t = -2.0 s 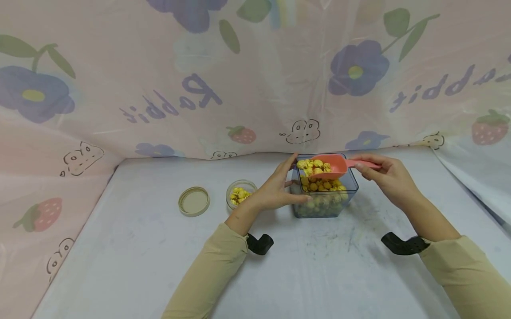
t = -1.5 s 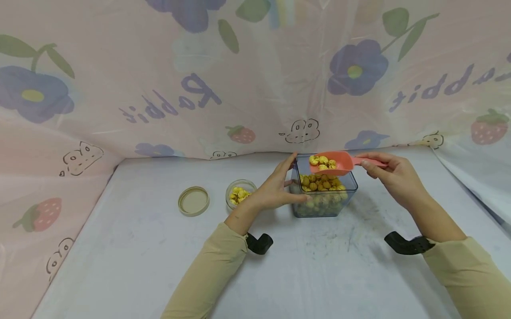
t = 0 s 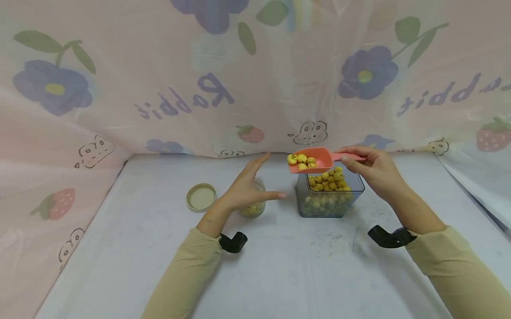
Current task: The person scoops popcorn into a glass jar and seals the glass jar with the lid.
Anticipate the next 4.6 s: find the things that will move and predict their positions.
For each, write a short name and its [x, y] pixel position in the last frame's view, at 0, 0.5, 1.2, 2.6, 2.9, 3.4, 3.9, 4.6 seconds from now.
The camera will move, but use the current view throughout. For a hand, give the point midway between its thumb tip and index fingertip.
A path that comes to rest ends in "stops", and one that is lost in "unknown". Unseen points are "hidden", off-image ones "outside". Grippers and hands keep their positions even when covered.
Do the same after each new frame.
pink plastic scoop: [319, 159] [302, 162] [289, 168] [277, 173] [277, 174] [285, 170] [298, 166] [323, 162]
left hand: [279, 173] [265, 178] [254, 190] [249, 195] [249, 195] [250, 194] [258, 185] [283, 179]
right hand: [341, 156] [324, 158] [309, 162] [293, 169] [293, 169] [304, 164] [319, 161] [347, 159]

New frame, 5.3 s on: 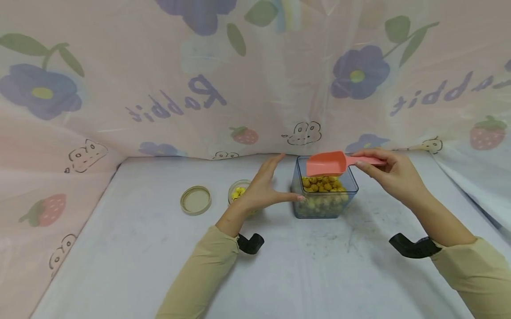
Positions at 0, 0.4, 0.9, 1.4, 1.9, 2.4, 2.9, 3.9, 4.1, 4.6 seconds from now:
pink plastic scoop: [335, 163] [336, 167] [336, 169] [337, 169] [338, 171] [334, 171] [328, 175] [323, 173] [325, 171] [330, 168]
left hand: [296, 175] [303, 176] [308, 176] stops
right hand: [359, 161] [359, 164] [358, 165] [357, 165] [355, 166] [349, 167] [335, 172] [339, 168] [343, 167] [351, 166]

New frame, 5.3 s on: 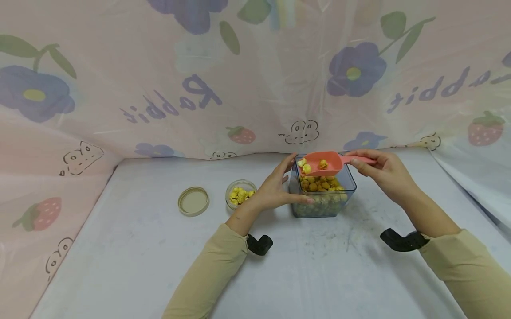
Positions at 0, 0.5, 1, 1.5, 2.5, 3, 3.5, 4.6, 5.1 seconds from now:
pink plastic scoop: [330, 163] [321, 161] [305, 162] [288, 165] [270, 175] [269, 177] [269, 178] [287, 163] [302, 159]
left hand: [307, 175] [290, 175] [273, 176] [258, 180] [244, 194] stops
right hand: [351, 160] [343, 157] [326, 157] [309, 161] [288, 169] [284, 173] [284, 173] [310, 159] [327, 157]

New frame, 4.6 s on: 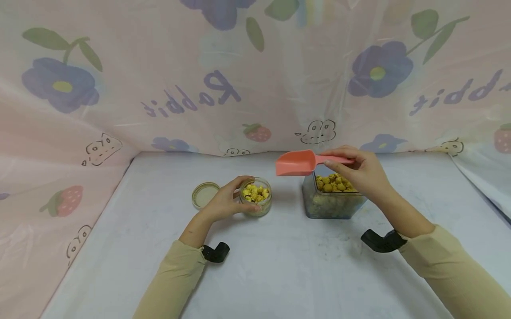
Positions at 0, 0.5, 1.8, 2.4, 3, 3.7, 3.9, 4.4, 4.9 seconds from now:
pink plastic scoop: [304, 162] [320, 159] [352, 169] [343, 172] [338, 177] stops
right hand: [328, 160] [346, 158] [379, 170] [366, 172] [357, 176] [354, 177] [356, 174] [359, 165] [365, 155]

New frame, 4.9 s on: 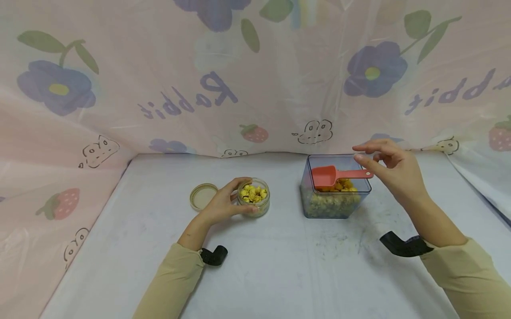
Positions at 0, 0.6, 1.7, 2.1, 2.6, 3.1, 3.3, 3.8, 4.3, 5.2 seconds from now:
right hand: [361, 154] [346, 159] [304, 173] [286, 180] [272, 187] [268, 186] [267, 188] [265, 191] stops

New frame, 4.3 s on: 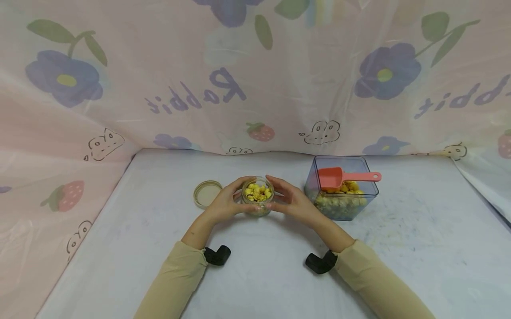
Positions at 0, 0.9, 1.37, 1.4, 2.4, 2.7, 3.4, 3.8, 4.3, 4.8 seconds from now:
round gold jar lid: [208, 193] [208, 193] [208, 193] [208, 193] [208, 193] [208, 193] [208, 194] [207, 193] [214, 189] [222, 186]
left hand: [260, 193] [248, 191] [236, 184] [235, 184] [213, 184] [211, 188] [208, 196] [208, 194] [214, 190] [222, 188]

